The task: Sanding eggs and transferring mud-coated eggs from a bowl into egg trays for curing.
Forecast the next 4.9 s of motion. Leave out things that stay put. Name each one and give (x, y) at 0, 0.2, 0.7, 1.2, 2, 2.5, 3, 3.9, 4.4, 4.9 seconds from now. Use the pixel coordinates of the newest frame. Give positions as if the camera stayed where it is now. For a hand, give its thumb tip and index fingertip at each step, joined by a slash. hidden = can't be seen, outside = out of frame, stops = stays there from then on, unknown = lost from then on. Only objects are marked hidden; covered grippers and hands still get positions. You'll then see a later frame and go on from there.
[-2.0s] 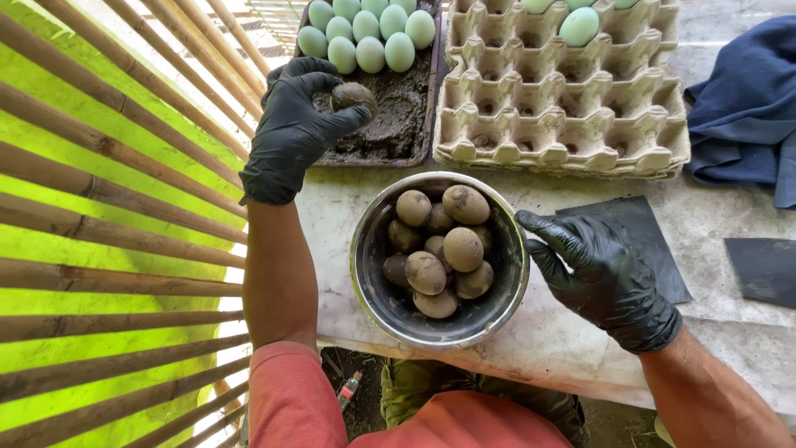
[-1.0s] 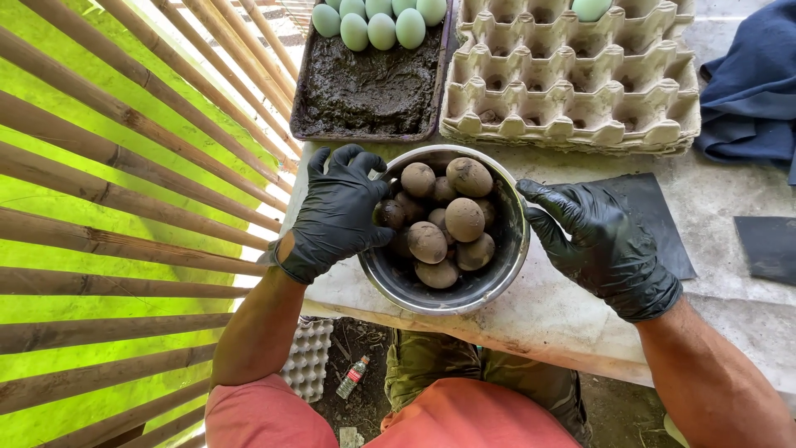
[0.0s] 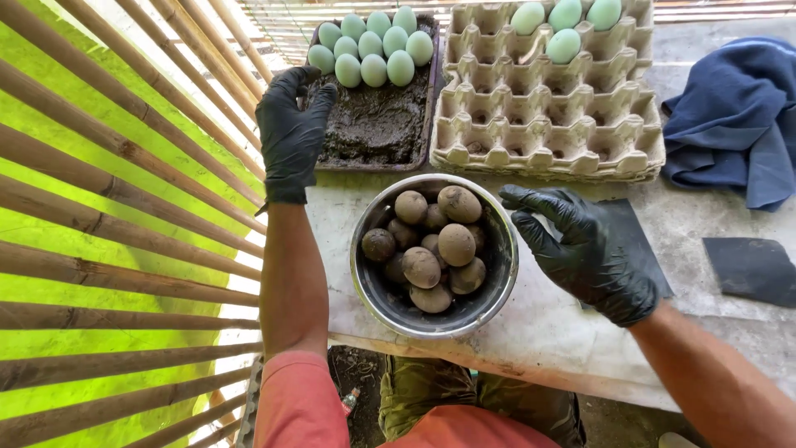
pale green egg with mud coating: (348, 71) (348, 71) (348, 71) (347, 73) (348, 89) (343, 105) (344, 102) (368, 111) (379, 113) (377, 116)
left hand: (332, 83)/(318, 70) (309, 64)/(313, 42) (325, 99)/(338, 48) (329, 106)/(346, 56) (331, 105)/(351, 72) (331, 117)/(346, 85) (343, 102)/(334, 77) (354, 112)/(366, 107) (372, 115)/(384, 116) (385, 124)/(374, 100)
right hand: (515, 215)/(506, 191) (515, 216)/(506, 192) (527, 226)/(521, 199) (523, 231)/(514, 207) (532, 226)/(517, 203) (534, 225)/(519, 202) (537, 224)/(522, 204) (531, 231)/(521, 209) (527, 235)/(516, 213) (518, 244)/(509, 221)

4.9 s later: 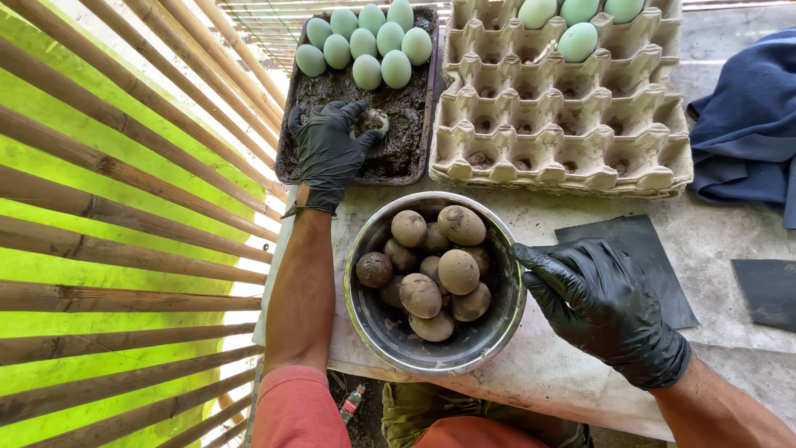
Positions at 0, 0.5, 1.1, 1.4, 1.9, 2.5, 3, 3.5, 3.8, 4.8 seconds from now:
pale green egg with mud coating: (372, 124) (360, 116) (346, 109) (333, 105) (322, 103) (318, 107) (334, 108) (349, 114) (361, 120) (373, 122)
left hand: (382, 129)/(369, 103) (349, 106)/(324, 71) (340, 97)/(303, 69) (338, 96)/(298, 75) (334, 105)/(288, 75) (304, 89)/(306, 102) (320, 87)/(325, 93) (334, 90)/(333, 79) (340, 86)/(340, 77) (344, 138)/(367, 112)

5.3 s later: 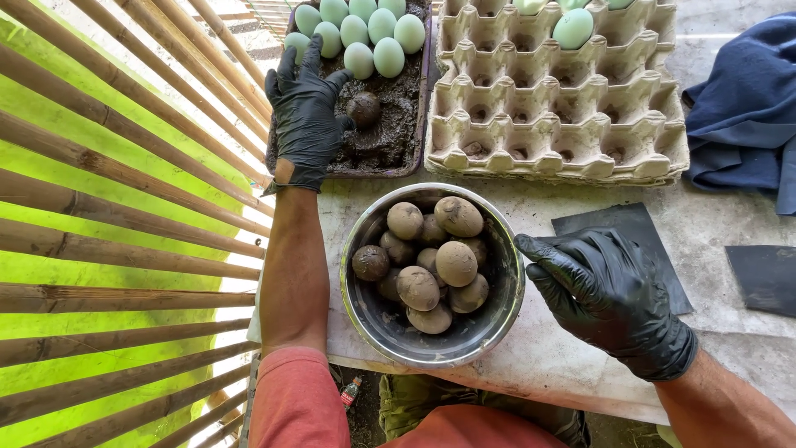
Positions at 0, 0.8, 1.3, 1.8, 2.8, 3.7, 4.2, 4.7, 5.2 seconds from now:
pale green egg with mud coating: (363, 108) (366, 95) (368, 98) (372, 106) hidden (352, 137) (346, 134) (353, 125) (344, 117)
left hand: (348, 120)/(353, 72) (342, 74)/(350, 59) (358, 82)/(328, 39) (370, 101)/(370, 88) (370, 92)/(368, 86) (364, 93)/(354, 112) (362, 137)/(341, 107) (352, 108)/(310, 52) (344, 116)/(311, 49)

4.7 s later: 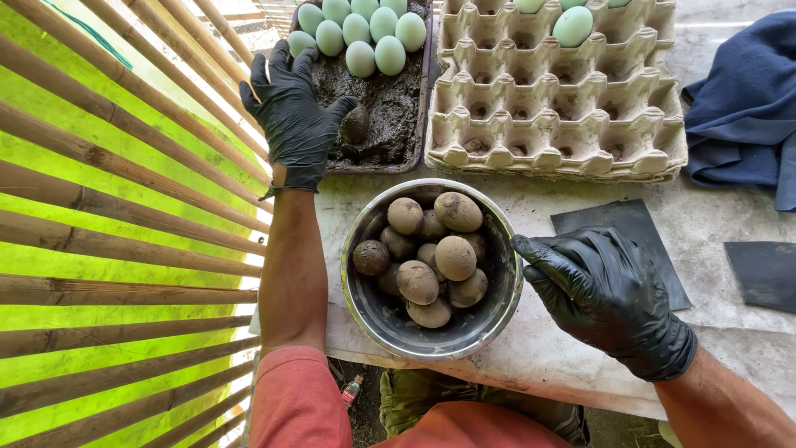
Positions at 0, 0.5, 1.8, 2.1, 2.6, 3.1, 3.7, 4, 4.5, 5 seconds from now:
pale green egg with mud coating: (354, 122) (345, 114) (318, 105) (315, 101) (309, 100) (309, 100) (326, 106) (327, 107) (340, 106) (357, 108)
left hand: (354, 105)/(312, 50) (345, 114)/(313, 47) (319, 102)/(282, 49) (312, 94)/(262, 50) (305, 90)/(258, 55) (292, 77)/(287, 106) (312, 71)/(302, 52) (311, 77)/(301, 90) (323, 76)/(318, 68) (341, 79)/(342, 91)

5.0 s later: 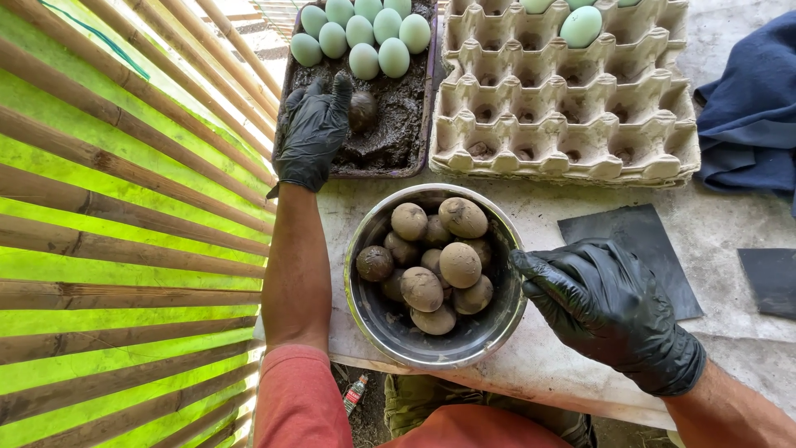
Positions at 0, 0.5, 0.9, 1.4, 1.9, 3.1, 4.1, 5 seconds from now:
pale green egg with mud coating: (362, 111) (377, 113) (379, 115) (382, 113) (390, 112) (400, 131) (406, 125) (346, 116)
left hand: (346, 83)/(347, 94) (361, 84)/(370, 96) (364, 94)/(371, 85) (366, 102)/(380, 75) (378, 85)/(387, 80) (414, 100)/(396, 107) (411, 150)/(384, 125) (348, 95)/(335, 72)

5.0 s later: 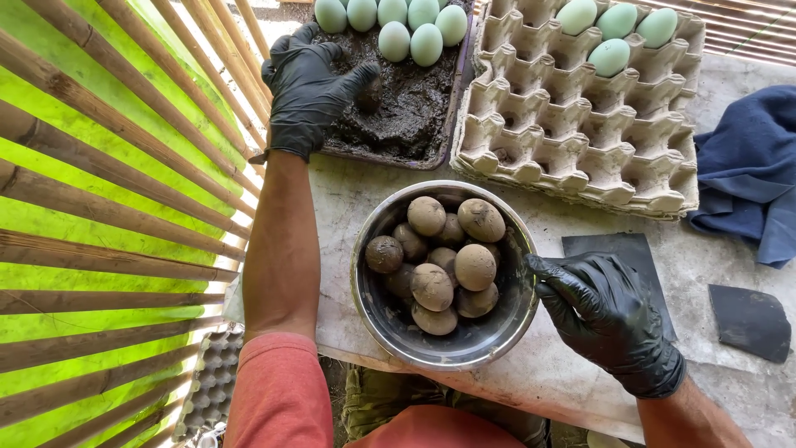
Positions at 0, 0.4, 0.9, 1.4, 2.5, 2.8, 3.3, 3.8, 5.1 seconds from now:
pale green egg with mud coating: (368, 95) (373, 98) (389, 113) (386, 111) (386, 105) (386, 103) (377, 99) (374, 96) (364, 74)
left hand: (379, 73)/(364, 46) (375, 52)/(368, 84) (403, 68)/(395, 110) (392, 77)/(368, 98) (418, 103)/(393, 101) (390, 116)/(388, 91) (387, 117)/(388, 83) (372, 111)/(366, 92) (369, 64)/(349, 48)
right hand: (539, 281)/(533, 262) (539, 281)/(533, 261) (538, 286)/(531, 270) (538, 288)/(532, 269) (537, 289)/(533, 272) (537, 288)/(528, 271) (561, 289)/(552, 263) (574, 281)/(565, 261) (571, 293)/(563, 271)

